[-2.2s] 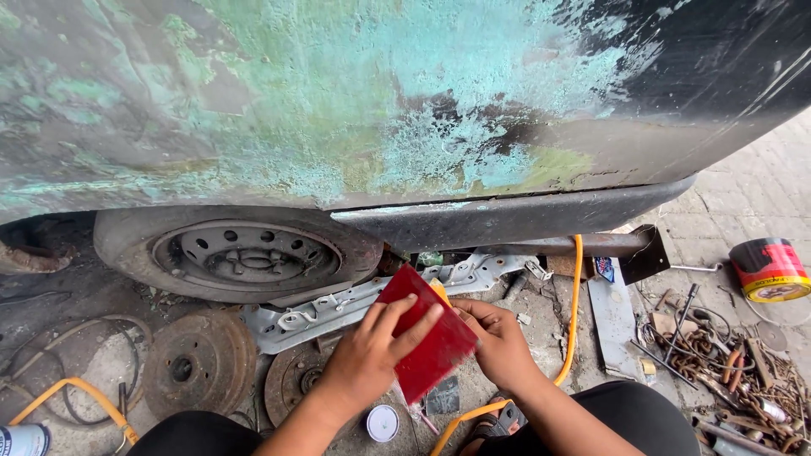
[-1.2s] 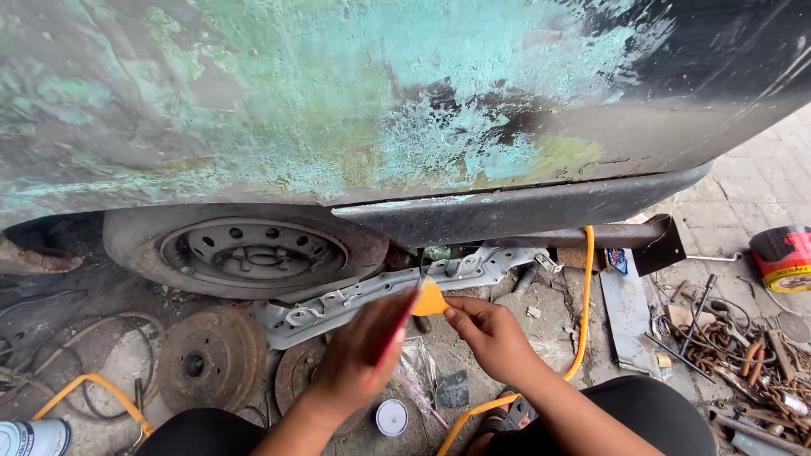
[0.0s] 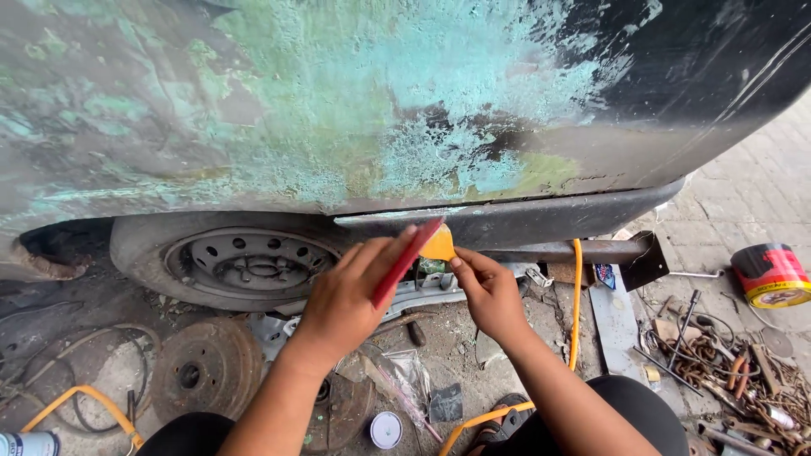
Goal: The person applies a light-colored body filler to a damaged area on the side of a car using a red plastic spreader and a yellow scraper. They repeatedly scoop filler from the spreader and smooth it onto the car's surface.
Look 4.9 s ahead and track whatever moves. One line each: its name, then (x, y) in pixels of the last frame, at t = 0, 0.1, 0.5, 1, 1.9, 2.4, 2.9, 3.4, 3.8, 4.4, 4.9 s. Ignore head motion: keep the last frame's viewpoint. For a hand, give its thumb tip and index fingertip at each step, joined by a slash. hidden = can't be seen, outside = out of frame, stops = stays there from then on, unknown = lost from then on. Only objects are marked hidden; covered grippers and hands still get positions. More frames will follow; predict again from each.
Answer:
red plastic spreader: (403, 263) (418, 268) (386, 267) (328, 245) (390, 280) (392, 289) (393, 282) (411, 302) (401, 295) (362, 232) (425, 283)
yellow plastic scraper: (441, 247) (431, 233) (474, 205) (433, 240) (423, 266) (439, 252) (448, 271) (431, 257) (424, 258) (432, 250) (508, 221)
left hand: (396, 276)/(414, 237) (404, 289)/(418, 244) (389, 280)/(385, 297) (349, 268)/(339, 234) (382, 311)/(395, 260) (378, 322)/(388, 275) (408, 304)/(403, 279) (395, 319)/(414, 271) (379, 318)/(404, 267) (383, 256)/(386, 239) (401, 311)/(418, 260)
right hand: (452, 258)/(443, 246) (439, 258)/(431, 248) (486, 225)/(477, 204) (452, 257)/(443, 244) (444, 279)/(436, 266) (452, 269)/(440, 257) (468, 290)/(456, 275) (453, 279)/(442, 260) (438, 279)/(425, 269) (465, 271)/(442, 251) (523, 247)/(508, 224)

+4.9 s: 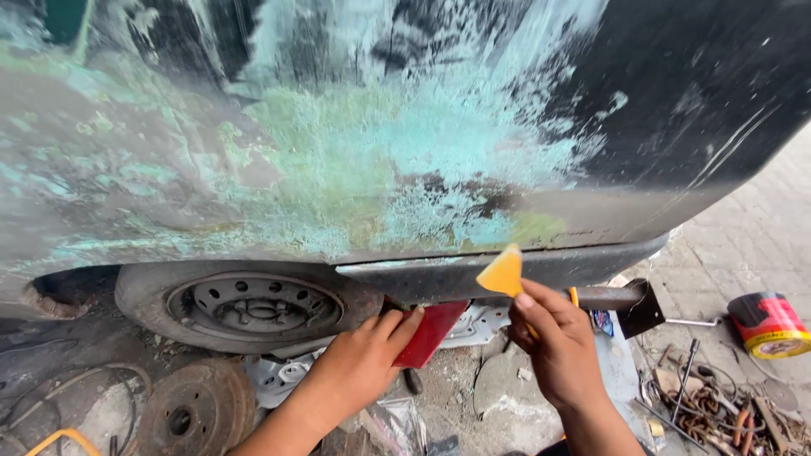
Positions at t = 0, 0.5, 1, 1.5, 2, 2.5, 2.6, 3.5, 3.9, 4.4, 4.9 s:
red plastic spreader: (426, 333) (346, 264) (362, 160) (423, 273) (375, 236) (370, 118) (354, 125) (380, 294) (226, 321) (325, 307) (339, 291)
yellow plastic scraper: (506, 275) (503, 59) (515, 71) (462, 240) (532, 65) (511, 72) (508, 99) (482, 232) (452, 335) (565, 75) (606, 99)
left hand: (402, 361)/(419, 310) (347, 276)/(349, 252) (391, 186)/(392, 174) (422, 283)/(444, 235) (374, 243)/(386, 243) (381, 143)/(368, 157) (365, 139)/(359, 160) (360, 334)/(366, 283) (238, 357)/(220, 313) (311, 322)/(304, 291) (324, 308)/(308, 270)
right hand: (520, 301)/(505, 277) (526, 130)/(521, 76) (526, 134)/(531, 75) (482, 262)/(464, 244) (541, 125)/(530, 79) (526, 125)/(505, 86) (523, 147)/(503, 109) (517, 270)/(495, 241) (487, 372)/(464, 335) (573, 126)/(569, 84) (595, 159)/(598, 121)

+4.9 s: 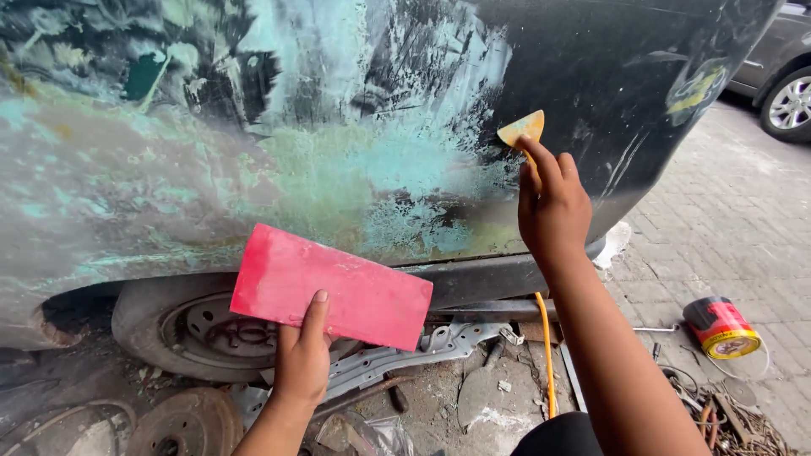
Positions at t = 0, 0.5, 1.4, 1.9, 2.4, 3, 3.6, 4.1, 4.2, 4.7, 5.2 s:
red plastic spreader: (331, 288) (373, 335) (277, 336) (351, 330) (234, 335) (221, 294) (201, 285) (185, 283) (197, 283) (199, 289) (217, 292)
yellow plastic scraper: (525, 133) (395, 293) (434, 335) (403, 310) (389, 327) (243, 190) (255, 186) (297, 223) (274, 164) (308, 170) (340, 223)
left hand: (319, 298)/(305, 272) (360, 356)/(373, 310) (299, 352)/(311, 344) (341, 357)/(346, 311) (260, 345)/(249, 312) (232, 311)/(235, 304) (196, 298)/(194, 281) (174, 293)/(166, 273) (188, 294)/(179, 274) (191, 302)/(179, 282) (212, 301)/(210, 289)
right hand: (523, 176)/(521, 149) (408, 322)/(391, 312) (459, 354)/(448, 340) (431, 324)/(408, 309) (413, 349)/(399, 326) (281, 222)/(263, 190) (291, 218)/(254, 196) (325, 252)/(319, 232) (297, 193)/(299, 186) (318, 200)/(307, 221) (353, 247)/(337, 262)

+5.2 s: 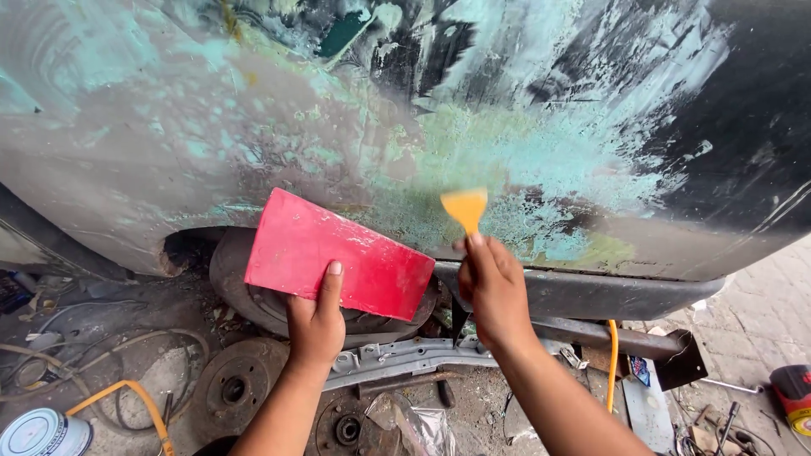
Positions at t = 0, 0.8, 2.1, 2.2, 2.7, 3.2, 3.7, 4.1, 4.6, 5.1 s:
red plastic spreader: (338, 256) (459, 333) (480, 362) (463, 342) (443, 341) (480, 362) (453, 352) (412, 308) (451, 363) (417, 309)
yellow plastic scraper: (466, 210) (481, 323) (500, 329) (511, 341) (483, 342) (495, 324) (511, 339) (495, 344) (524, 327) (488, 354)
left hand: (335, 264)/(331, 252) (450, 338)/(481, 307) (455, 377)/(490, 339) (429, 363)/(467, 315) (446, 344)/(446, 360) (436, 360)/(491, 340) (457, 356)/(438, 375) (429, 330)/(423, 314) (452, 377)/(436, 384) (422, 317)/(422, 314)
right hand: (476, 237)/(454, 249) (494, 340)/(480, 331) (521, 354)/(499, 347) (534, 361)/(511, 340) (508, 368)/(498, 344) (512, 347)/(491, 343) (531, 366)/(529, 336) (512, 361)/(504, 353) (546, 349)/(523, 334) (514, 370)/(497, 350)

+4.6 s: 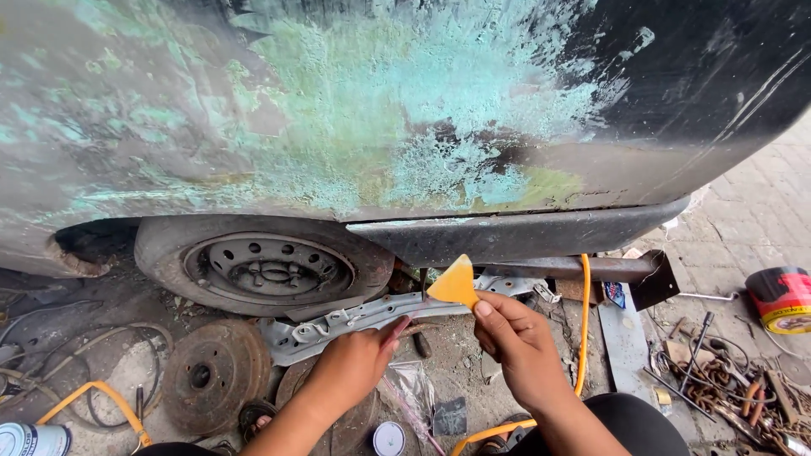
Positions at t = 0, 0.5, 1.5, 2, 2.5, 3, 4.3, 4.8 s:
red plastic spreader: (397, 328) (338, 282) (399, 323) (398, 312) (392, 329) (373, 310) (410, 339) (389, 340)
yellow plastic scraper: (457, 285) (432, 314) (487, 269) (474, 298) (452, 313) (452, 300) (443, 298) (433, 307)
left hand: (397, 343)/(383, 351) (340, 291)/(350, 284) (382, 326)/(407, 308) (340, 323)/(334, 297) (390, 346)/(395, 342) (374, 324)/(358, 346) (385, 372)/(406, 312) (389, 349)/(364, 367)
right hand: (481, 308)/(458, 292) (461, 327)/(442, 308) (492, 298)/(479, 304) (445, 352)/(472, 346) (448, 347)/(463, 347) (464, 312)/(462, 309) (455, 314)/(443, 307) (455, 333)/(446, 300)

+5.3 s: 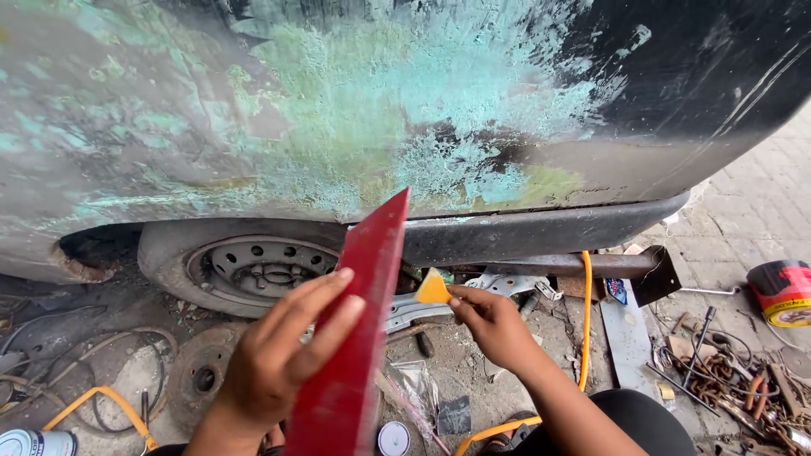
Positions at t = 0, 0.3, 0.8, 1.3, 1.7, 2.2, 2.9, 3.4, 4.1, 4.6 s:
red plastic spreader: (354, 332) (381, 302) (399, 330) (347, 305) (393, 326) (434, 297) (411, 291) (398, 292) (369, 288) (349, 281)
yellow plastic scraper: (436, 289) (433, 270) (437, 309) (436, 296) (491, 262) (595, 77) (581, 168) (549, 180) (486, 218) (465, 189)
left hand: (340, 333)/(354, 302) (362, 317)/(386, 277) (400, 335)/(404, 339) (344, 325)/(352, 284) (385, 340)/(404, 304) (428, 310)/(436, 307) (400, 304)/(412, 302) (390, 305)/(404, 305) (361, 304)/(380, 310) (343, 298)/(361, 313)
right hand: (452, 303)/(443, 291) (453, 286)/(437, 270) (468, 326)/(454, 310) (452, 307)/(444, 296) (513, 289)/(500, 262) (580, 138)/(599, 87) (586, 205)/(585, 172) (549, 220)/(551, 186) (488, 253)/(492, 220) (487, 223)/(468, 193)

